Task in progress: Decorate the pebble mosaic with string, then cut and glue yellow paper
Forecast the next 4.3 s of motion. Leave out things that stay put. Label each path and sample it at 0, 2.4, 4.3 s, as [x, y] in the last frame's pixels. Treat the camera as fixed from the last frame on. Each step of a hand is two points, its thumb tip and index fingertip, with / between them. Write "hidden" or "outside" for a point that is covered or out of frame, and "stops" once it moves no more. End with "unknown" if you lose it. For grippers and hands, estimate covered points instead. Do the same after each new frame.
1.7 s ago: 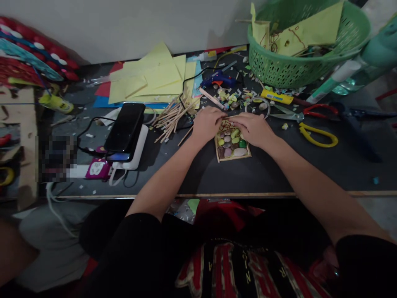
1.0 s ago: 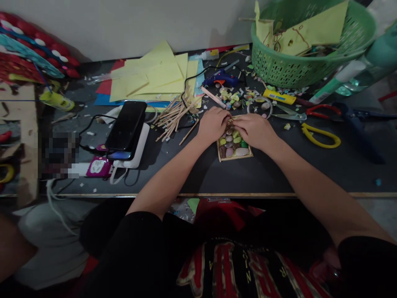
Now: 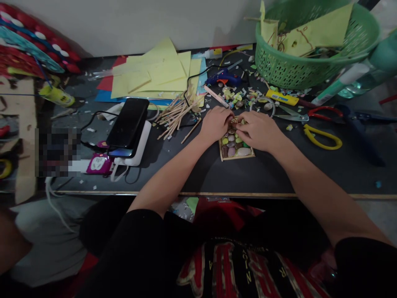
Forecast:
pebble mosaic in a stick frame: [236, 140] [318, 50] [324, 50]
left hand: [230, 118]/[233, 119] [232, 120]/[236, 119] [222, 113]/[229, 114]
right hand: [238, 131]/[239, 132] [295, 30]/[296, 57] unknown

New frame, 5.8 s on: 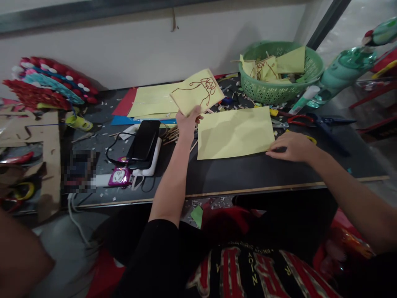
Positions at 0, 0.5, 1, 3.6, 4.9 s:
large yellow paper sheet: [236, 133] [250, 145] [255, 145] [220, 124] [222, 123]
small yellow card with a brown string design: [197, 93] [171, 105] [185, 109] stops
left hand: [198, 104]/[194, 108] [174, 111]/[174, 113] [199, 108]/[194, 97] [234, 142]/[235, 135] [230, 143]/[231, 137]
right hand: [268, 153]/[271, 155] [265, 161]/[275, 152] [271, 164]/[279, 161] [249, 145]/[249, 157] [291, 99]/[290, 100]

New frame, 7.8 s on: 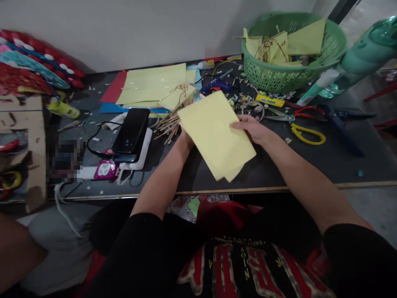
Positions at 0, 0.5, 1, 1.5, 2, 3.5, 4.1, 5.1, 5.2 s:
large yellow paper sheet: [217, 135] [227, 100] [237, 82] [241, 83] [242, 84] [240, 86] [228, 76] [223, 68] [222, 69]
left hand: [184, 100]/[210, 107] [214, 111]/[208, 100] [217, 114]/[213, 109] [211, 110]/[211, 111] [213, 112]/[214, 112] [215, 112]/[214, 109] [208, 105]/[206, 103] [202, 103]/[200, 103] [203, 103]/[200, 102]
right hand: [230, 126]/[227, 123] [236, 117]/[232, 112] [235, 120]/[236, 107] [236, 118]/[238, 107] [237, 120]/[238, 108] [235, 120]/[238, 109] [239, 112]/[240, 109] [235, 120]/[239, 102] [236, 118]/[238, 108]

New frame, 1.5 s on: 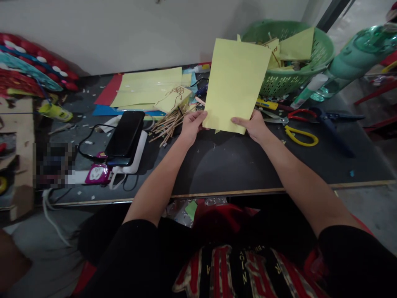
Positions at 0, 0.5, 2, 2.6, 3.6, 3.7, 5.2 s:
large yellow paper sheet: [236, 86] [237, 87] [235, 89] [223, 80] [218, 72] [217, 73] [230, 86]
left hand: [208, 112]/[208, 114] [209, 115]/[211, 114] [211, 114]/[211, 111] [204, 108]/[202, 106] [199, 106]/[196, 106] [199, 106]/[197, 105] [205, 111]/[203, 109]
right hand: [232, 121]/[234, 110] [233, 122]/[234, 110] [231, 122]/[234, 111] [235, 115]/[236, 112] [231, 123]/[235, 105] [232, 120]/[234, 110] [244, 107]/[255, 121]

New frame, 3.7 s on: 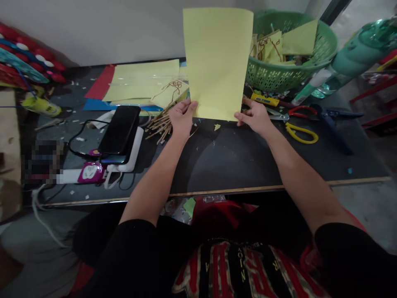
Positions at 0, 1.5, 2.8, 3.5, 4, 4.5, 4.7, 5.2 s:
large yellow paper sheet: [216, 66] [230, 81] [236, 112] [234, 110] [235, 115] [234, 119] [227, 121] [222, 107]
left hand: [197, 102]/[195, 101] [203, 108]/[201, 105] [208, 119]/[206, 117] [206, 122]/[206, 120] [205, 123]/[203, 120] [205, 133]/[200, 131] [207, 133]/[203, 135] [206, 109]/[204, 119]
right hand: [232, 117]/[233, 107] [245, 103]/[255, 119] [261, 100]/[256, 115] [275, 96]/[267, 109] [285, 92]/[269, 109] unknown

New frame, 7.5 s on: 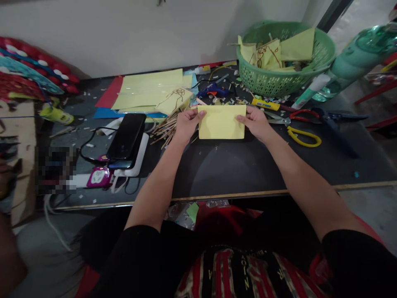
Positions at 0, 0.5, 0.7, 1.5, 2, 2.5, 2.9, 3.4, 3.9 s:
large yellow paper sheet: [221, 122] [222, 123] [221, 121] [218, 130] [219, 132] [221, 143] [221, 142] [222, 153] [222, 158]
left hand: [206, 112]/[205, 111] [206, 114]/[206, 112] [205, 113]/[205, 112] [205, 118]/[203, 120] [206, 124]/[201, 125] [213, 131]/[207, 138] [212, 129]/[208, 136] [215, 129]/[218, 134] [220, 144]/[219, 148]
right hand: [234, 117]/[232, 112] [233, 119]/[234, 112] [238, 116]/[237, 115] [240, 113]/[244, 130] [238, 117]/[243, 131] [233, 129]/[235, 137] [232, 127]/[234, 135] [230, 133]/[235, 141] [226, 136]/[235, 142]

